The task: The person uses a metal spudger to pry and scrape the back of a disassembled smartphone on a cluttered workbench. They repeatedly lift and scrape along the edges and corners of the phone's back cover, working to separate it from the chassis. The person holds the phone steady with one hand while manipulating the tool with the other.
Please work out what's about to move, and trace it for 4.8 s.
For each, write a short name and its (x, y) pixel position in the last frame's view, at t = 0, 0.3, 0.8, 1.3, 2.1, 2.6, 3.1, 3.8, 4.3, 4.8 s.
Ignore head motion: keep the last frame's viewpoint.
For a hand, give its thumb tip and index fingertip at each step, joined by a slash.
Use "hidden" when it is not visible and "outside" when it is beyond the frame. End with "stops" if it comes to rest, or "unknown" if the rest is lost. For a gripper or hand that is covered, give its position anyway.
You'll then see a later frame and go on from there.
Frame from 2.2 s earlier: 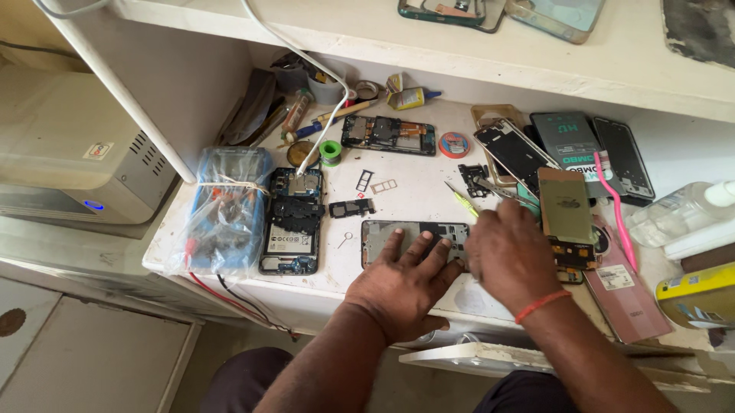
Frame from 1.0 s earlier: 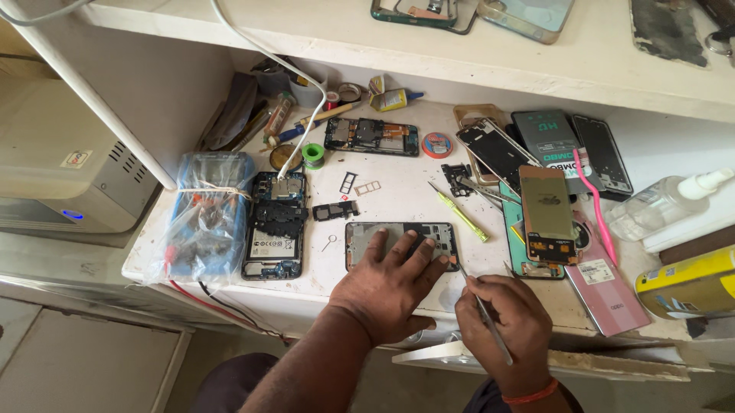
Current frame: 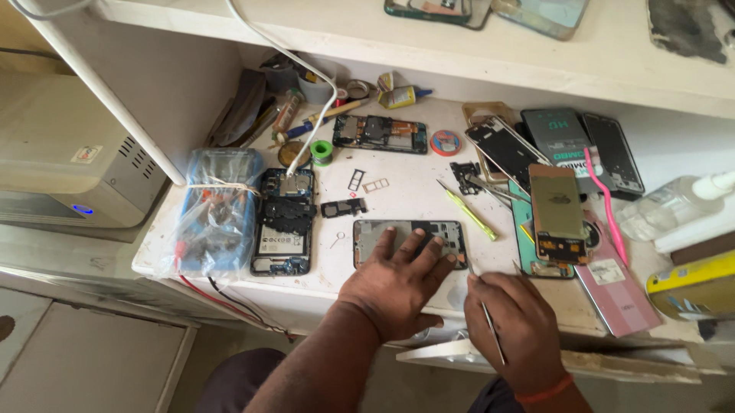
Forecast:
metal tweezers: (487, 314) (484, 291) (486, 315) (486, 318) (480, 288) (479, 278) (481, 298) (495, 321) (554, 287) (514, 309)
right hand: (469, 294)/(472, 280) (467, 273)/(467, 257) (471, 297)/(474, 284) (470, 294)/(474, 285) (465, 269)/(468, 258) (463, 255)/(467, 247) (466, 274)/(469, 267) (476, 287)/(482, 278) (540, 272)/(516, 242) (499, 295)/(495, 258)

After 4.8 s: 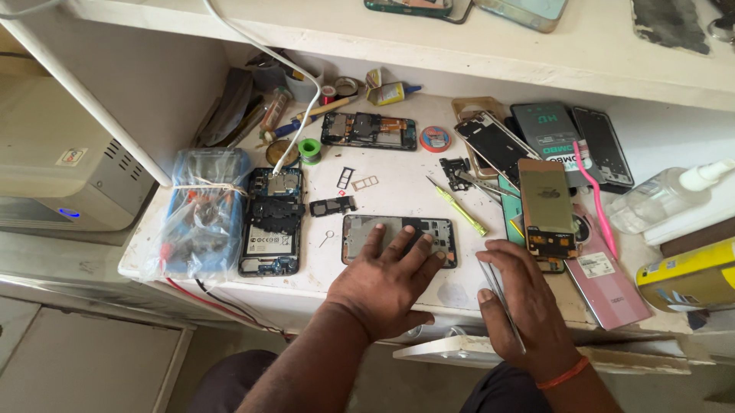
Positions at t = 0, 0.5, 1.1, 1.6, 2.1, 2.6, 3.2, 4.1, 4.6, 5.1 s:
metal tweezers: (504, 305) (502, 304) (525, 308) (511, 304) (493, 313) (473, 312) (477, 281) (476, 265) stops
right hand: (489, 291)/(485, 254) (488, 291)/(483, 260) (499, 283)/(485, 250) (481, 280)/(484, 267) (467, 287)/(473, 279) (458, 282)/(462, 278) (458, 258)/(463, 248) (457, 246)/(460, 237) stops

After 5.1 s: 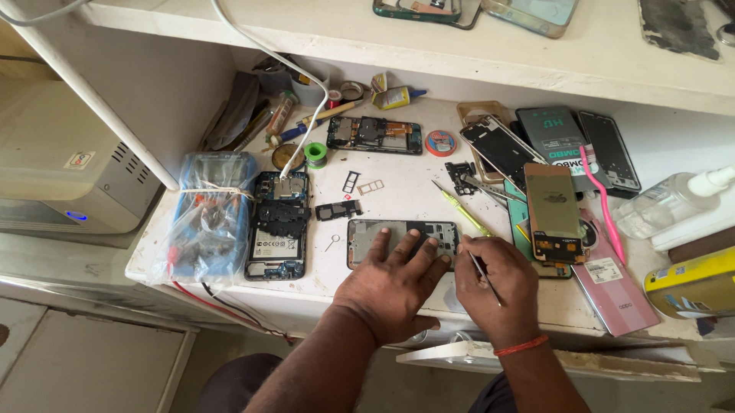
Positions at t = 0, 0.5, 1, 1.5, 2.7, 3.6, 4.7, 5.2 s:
metal tweezers: (482, 272) (476, 275) (490, 263) (497, 248) (486, 260) (467, 248) (516, 281) (507, 313)
right hand: (462, 251)/(465, 241) (461, 257)/(463, 245) (464, 240)/(470, 235) (469, 236)/(470, 230) (463, 240)/(468, 236) (456, 225)/(461, 224) (497, 264)/(486, 249) (477, 288)/(482, 280)

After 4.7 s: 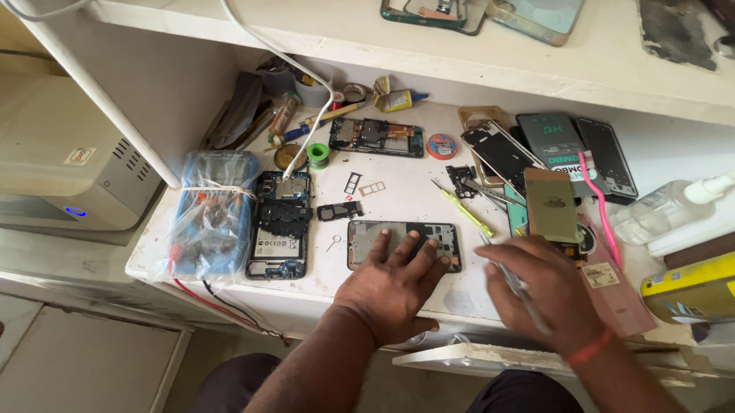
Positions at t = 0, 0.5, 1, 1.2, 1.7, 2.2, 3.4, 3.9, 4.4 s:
metal tweezers: (514, 285) (505, 316) (484, 305) (487, 314) (488, 268) (483, 276) (466, 259) (543, 292) (507, 332)
left hand: (432, 326)/(444, 257) (430, 327)/(446, 258) (432, 326)/(444, 260) (433, 326)/(446, 258) (432, 327)/(445, 258) (435, 328)/(444, 259) (431, 331)/(438, 260) (441, 332)/(448, 254) (430, 303)/(434, 288)
right hand: (496, 267)/(485, 253) (476, 291)/(480, 283) (465, 277)/(470, 269) (468, 287)/(472, 277) (465, 246)/(468, 239) (463, 252)/(467, 245) (440, 243)/(443, 232) (529, 279)/(510, 249) (506, 308)/(470, 298)

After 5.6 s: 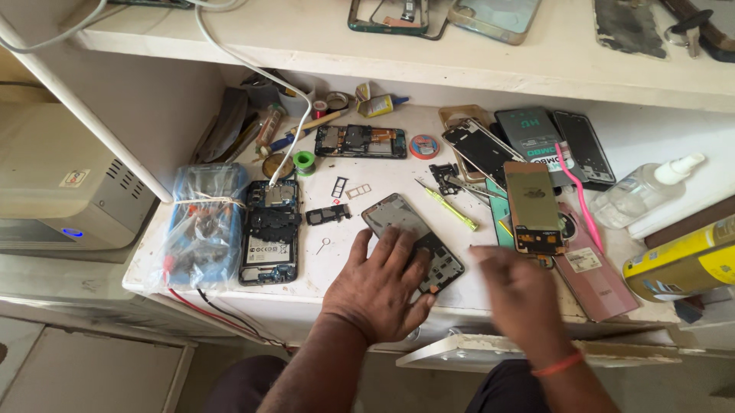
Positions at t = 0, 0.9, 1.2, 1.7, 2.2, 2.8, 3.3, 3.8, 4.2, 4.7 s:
metal tweezers: hidden (500, 327) (494, 327) (489, 328) (489, 325) (487, 325) (490, 324) (477, 301) (473, 286) (487, 305)
left hand: (428, 299)/(421, 252) (436, 312)/(439, 266) (437, 310)/(440, 265) (437, 308)/(440, 266) (435, 307)/(437, 266) stops
right hand: (483, 251)/(477, 248) (476, 307)/(475, 287) (474, 306)/(476, 288) (470, 307)/(469, 293) (471, 304)/(471, 287) (468, 297)/(471, 284) (470, 298)/(470, 287) (454, 279)/(455, 263) (451, 268)/(449, 252) (462, 283)/(463, 269)

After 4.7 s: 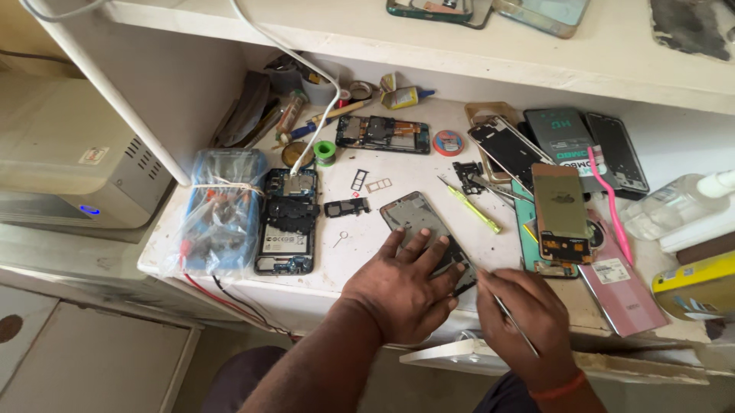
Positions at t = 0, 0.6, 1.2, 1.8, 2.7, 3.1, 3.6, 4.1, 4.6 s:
metal tweezers: (506, 311) (515, 324) (515, 321) (529, 296) (494, 287) (492, 286) (481, 275) (509, 305) (486, 267)
right hand: (481, 287)/(483, 272) (490, 299)/(492, 284) (489, 297)/(491, 280) (494, 276)/(503, 262) (474, 270)/(477, 256) (473, 270)/(476, 255) (463, 260)/(464, 243) (487, 295)/(488, 274) (465, 257)/(465, 243)

